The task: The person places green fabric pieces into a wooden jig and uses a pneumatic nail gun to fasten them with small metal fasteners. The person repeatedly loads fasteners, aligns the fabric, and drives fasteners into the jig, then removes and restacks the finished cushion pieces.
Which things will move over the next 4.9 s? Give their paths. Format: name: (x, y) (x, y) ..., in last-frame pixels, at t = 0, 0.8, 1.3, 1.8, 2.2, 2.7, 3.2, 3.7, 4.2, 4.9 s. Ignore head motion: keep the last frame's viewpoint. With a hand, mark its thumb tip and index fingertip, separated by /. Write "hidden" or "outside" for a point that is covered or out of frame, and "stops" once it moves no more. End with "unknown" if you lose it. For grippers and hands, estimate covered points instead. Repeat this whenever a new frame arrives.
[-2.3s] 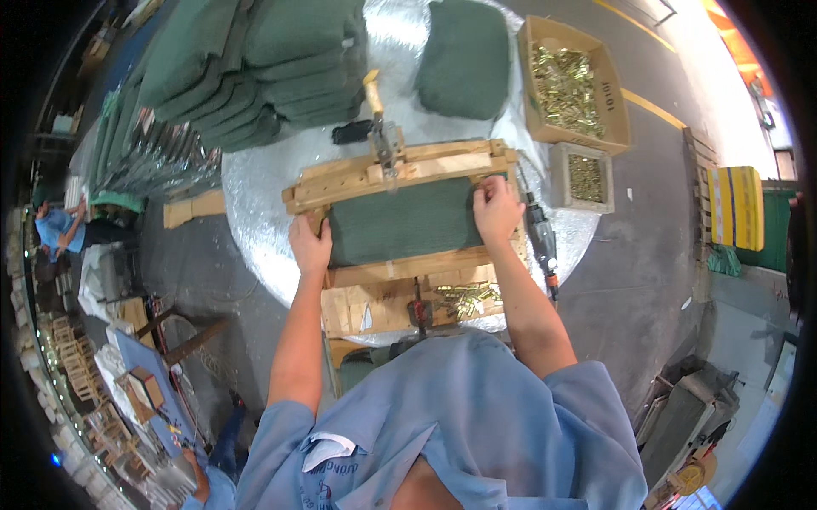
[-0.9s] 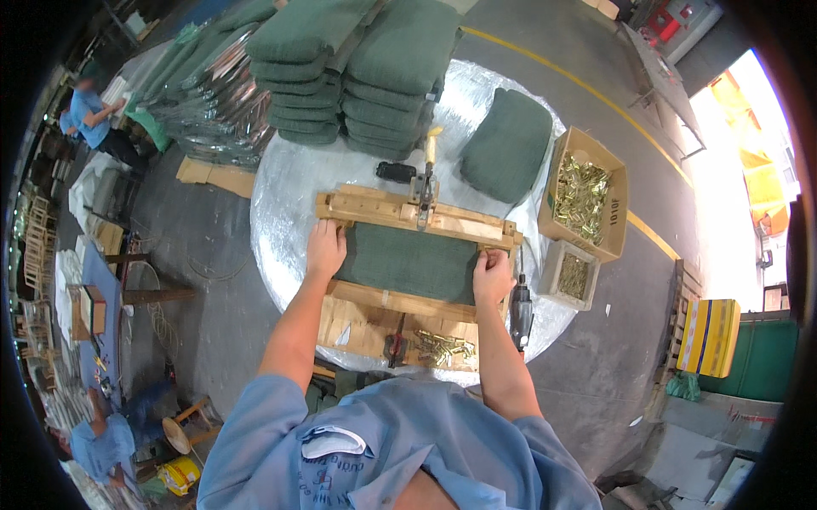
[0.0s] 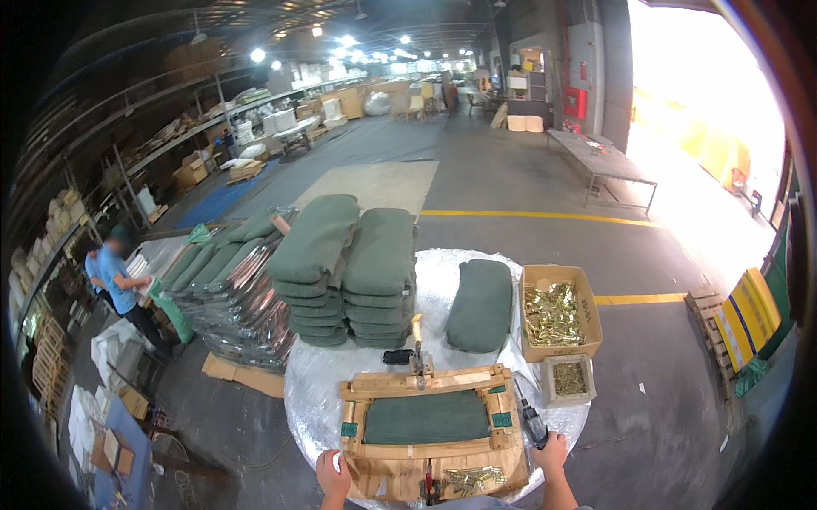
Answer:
gray pneumatic driver with orange collar: (535, 426) (501, 478) (450, 484) (486, 495) (531, 478) (591, 416) (584, 415) (570, 462) (529, 493) (515, 493)
left hand: (344, 459)/(338, 453) (433, 476)/(441, 470) (403, 464)/(418, 472) (431, 481)/(458, 484) (436, 487)/(439, 493) (399, 489)/(393, 488) (388, 496)/(376, 487) (463, 441)/(464, 438) (415, 428)/(427, 444) (416, 434)/(449, 439)
right hand: (533, 452)/(552, 433) (496, 499)/(508, 474) outside/(453, 501) outside/(483, 451) (499, 490)/(514, 467) (582, 407)/(604, 403) (569, 405)/(589, 404) (560, 461)/(578, 447) (508, 495)/(531, 469) (489, 496)/(509, 469)

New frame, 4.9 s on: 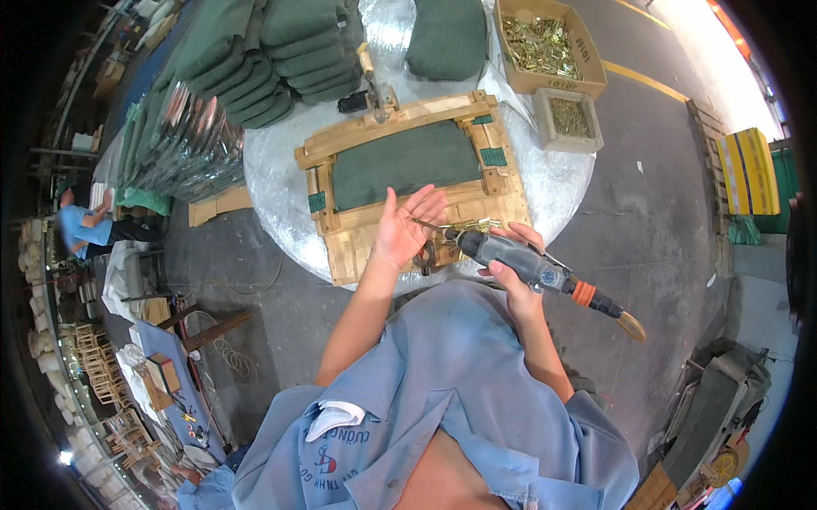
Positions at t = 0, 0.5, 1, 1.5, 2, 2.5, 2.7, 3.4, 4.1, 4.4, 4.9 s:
gray pneumatic driver with orange collar: (526, 264) (526, 258) (525, 257) (524, 258) (520, 257) (520, 254) (520, 253) (523, 253) (533, 243) (544, 208) (540, 119)
left hand: (389, 188)/(431, 187) (406, 207)/(415, 210) (403, 210)/(415, 212) (405, 210)/(412, 211) (401, 204)/(425, 206) (409, 209)/(431, 209) (408, 211)/(430, 210) (411, 222)/(420, 223) (415, 255)/(418, 258) (389, 185)/(385, 201) (371, 156)/(374, 176)

